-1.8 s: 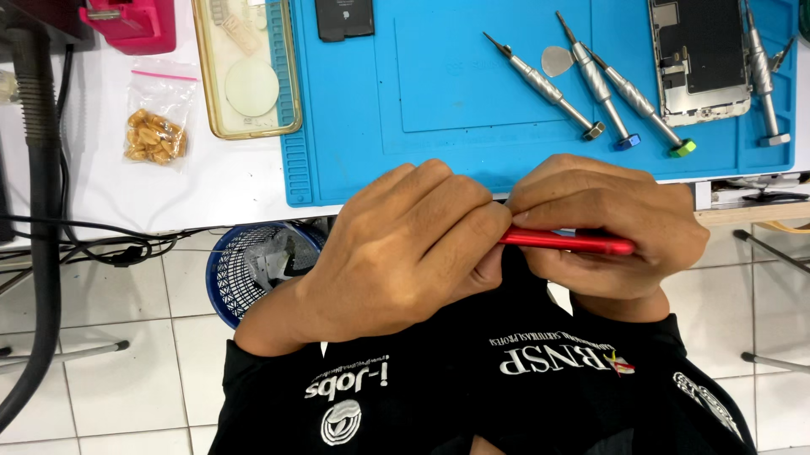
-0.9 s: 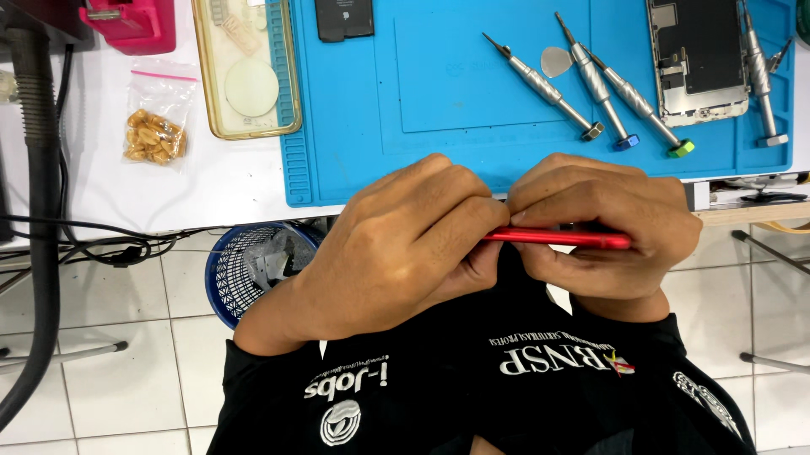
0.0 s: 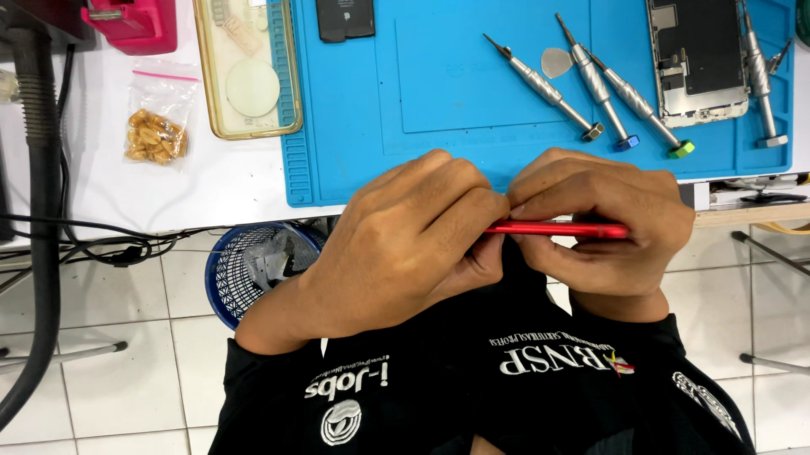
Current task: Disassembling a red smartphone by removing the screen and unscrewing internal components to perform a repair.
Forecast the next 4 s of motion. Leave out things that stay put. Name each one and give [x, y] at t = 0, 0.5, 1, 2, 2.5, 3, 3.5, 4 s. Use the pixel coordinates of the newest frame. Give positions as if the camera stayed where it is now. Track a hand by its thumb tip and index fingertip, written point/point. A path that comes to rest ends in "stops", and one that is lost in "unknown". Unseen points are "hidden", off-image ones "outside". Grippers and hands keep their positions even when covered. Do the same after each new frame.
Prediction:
red smartphone body: [501, 227] [500, 229] [497, 226] [495, 222] [517, 220] [517, 214] [528, 228] [523, 210]
left hand: [503, 208]/[490, 218] [493, 204]/[488, 220] [486, 206]/[480, 223] [489, 209]/[485, 222] [507, 212]/[514, 207] [479, 195]/[491, 197] [488, 233]/[503, 219] [486, 199]/[495, 196]
right hand: [503, 217]/[518, 216] [502, 220]/[519, 215] [497, 221]/[516, 212] [498, 220]/[515, 211] [503, 212]/[532, 208] [526, 208]/[544, 186] [557, 222]/[549, 205] [523, 224]/[548, 189]

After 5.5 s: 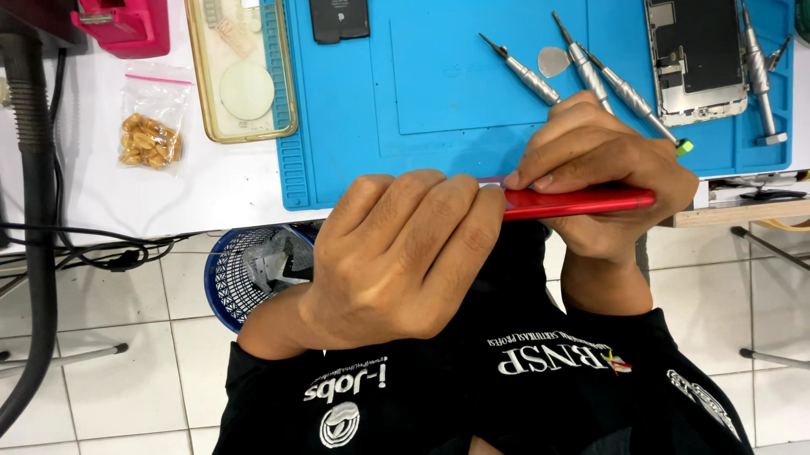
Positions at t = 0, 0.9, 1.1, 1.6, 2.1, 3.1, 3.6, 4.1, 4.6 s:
red smartphone body: [513, 205] [513, 212] [512, 207] [504, 184] [502, 184] [481, 183] [485, 184] [485, 171] [497, 187]
left hand: [483, 195]/[489, 194] [481, 198]/[489, 196] [476, 194]/[487, 192] [494, 180]/[469, 182] [492, 183]/[470, 179] [462, 171]/[468, 166] [454, 167]/[483, 142] [466, 177]/[458, 180] [462, 186]/[469, 179]
right hand: [530, 200]/[544, 186] [509, 229]/[543, 193] [521, 200]/[543, 189] [503, 182]/[526, 168] [505, 180]/[534, 175] [483, 177]/[502, 134] [493, 176]/[516, 130] [498, 165]/[528, 129] [505, 192]/[553, 153]

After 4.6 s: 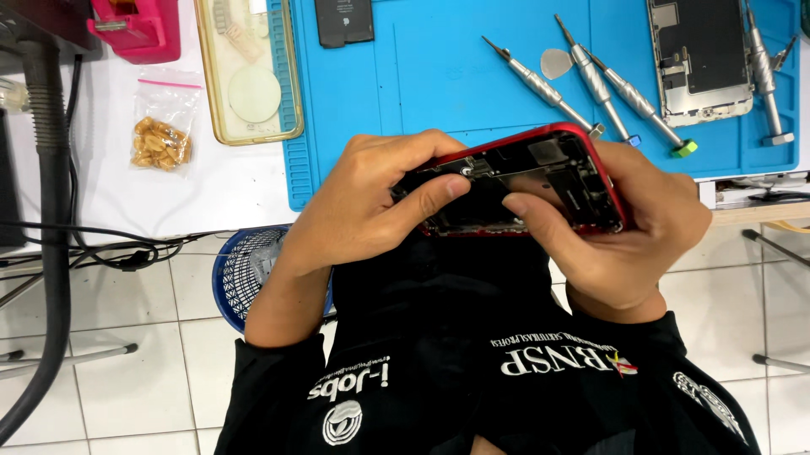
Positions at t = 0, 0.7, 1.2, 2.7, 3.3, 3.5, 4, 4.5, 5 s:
red smartphone body: [500, 185] [517, 186] [533, 185] [546, 153] [551, 152] [552, 156] [557, 182] [561, 190] [560, 190]
left hand: [465, 182]/[473, 176] [463, 172]/[483, 166] [479, 177]/[491, 163] [486, 180]/[498, 152] [493, 177]/[501, 160] [491, 181]/[494, 168] [491, 200]/[493, 183] [490, 206]/[493, 194] [492, 207]/[494, 192]
right hand: [508, 190]/[557, 151] [475, 229]/[537, 165] [502, 202]/[567, 135] [511, 159]/[560, 93] [511, 162]/[573, 90] [513, 173]/[571, 111] [516, 196]/[603, 154] [516, 205]/[637, 159] [510, 200]/[530, 161]

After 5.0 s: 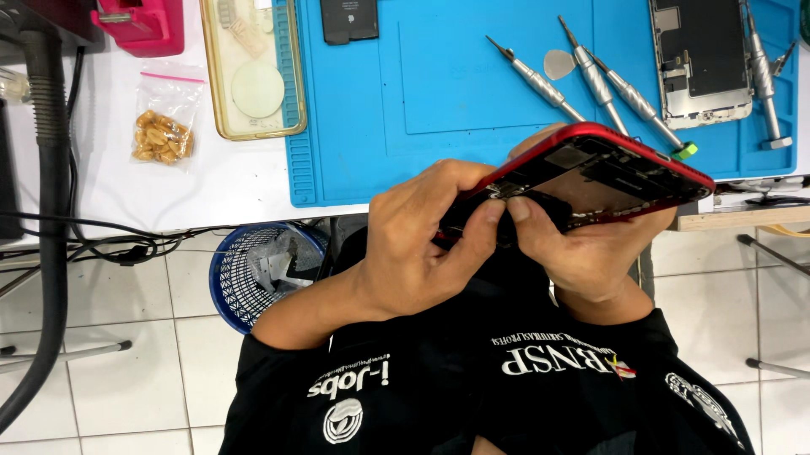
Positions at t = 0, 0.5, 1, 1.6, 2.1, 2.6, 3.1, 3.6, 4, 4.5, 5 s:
red smartphone body: [562, 187] [565, 184] [568, 182] [556, 158] [547, 153] [526, 130] [503, 107] [384, 107] [394, 108] [408, 105] [411, 121]
silver screwdriver with bronze cap: [548, 90] [548, 90] [548, 90] [548, 90] [548, 90] [548, 90] [548, 90] [548, 90] [545, 87] [544, 76] [506, 123]
left hand: [495, 203]/[497, 189] [494, 205]/[499, 187] [495, 203]/[501, 188] [485, 189]/[492, 164] [485, 174]/[486, 162] [449, 145]/[487, 108] [425, 128]/[436, 93] [377, 69]/[331, 36] [368, 91]/[341, 43] [388, 99]/[319, 12] [385, 103]/[349, 28]
right hand: [512, 197]/[532, 159] [515, 197]/[577, 161] [518, 197]/[591, 155] [524, 185]/[560, 221] [517, 180]/[549, 213] [520, 149]/[538, 147] [571, 123]/[584, 70] [574, 105]/[580, 87] [570, 90]/[589, 102] [556, 80]/[577, 78] [587, 84]/[604, 83]

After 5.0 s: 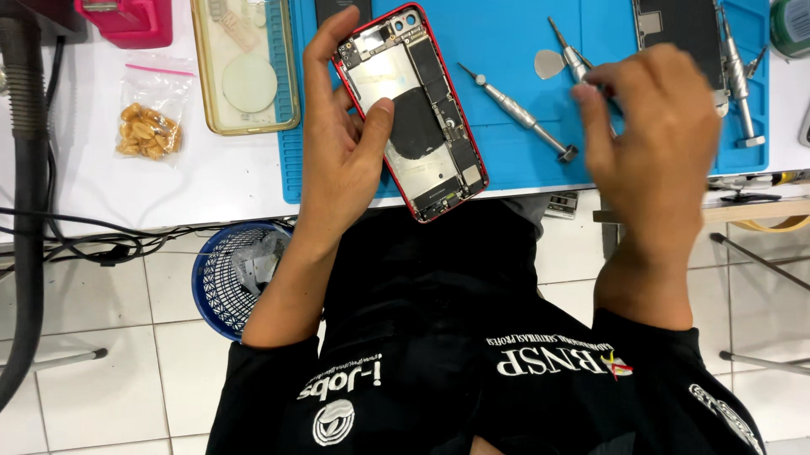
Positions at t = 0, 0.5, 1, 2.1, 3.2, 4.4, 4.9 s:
silver screwdriver with blue cap: [583, 78] [586, 80] [572, 52] [555, 62] [504, 127] [512, 121] [511, 115]
left hand: [385, 95]/[352, 19] [387, 97]/[359, 32] [385, 103]/[391, 62] [396, 99]/[401, 73] [408, 108]/[412, 104] [420, 112]/[419, 114] [423, 120]/[420, 97]
right hand: [580, 81]/[597, 80] [578, 78]/[599, 77] [553, 46]/[557, 32] [542, 57]/[539, 46] [507, 117]/[486, 114] [505, 130]/[495, 107] [503, 122]/[491, 100]

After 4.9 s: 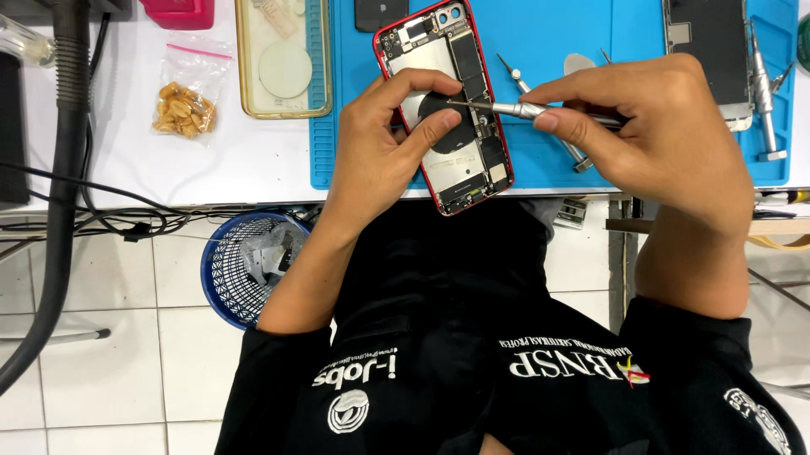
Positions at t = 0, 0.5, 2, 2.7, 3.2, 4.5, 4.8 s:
red smartphone body: [444, 105] [446, 104] [454, 107] [456, 99] [434, 97] [420, 87] [419, 88]
silver screwdriver with blue cap: [544, 114] [538, 122] [567, 94] [551, 106] [587, 103] [553, 145] [558, 145]
left hand: [457, 114]/[456, 91] [451, 101]/[452, 107] [478, 79]/[482, 80] [499, 94]/[504, 88] [479, 83]/[483, 81] [462, 79]/[468, 74] [460, 79]/[466, 74]
right hand: [536, 119]/[525, 98] [528, 127]/[520, 111] [520, 126]/[515, 114] [504, 122]/[511, 133] [597, 126]/[571, 67] [554, 156]/[574, 148] [526, 183]/[577, 132]

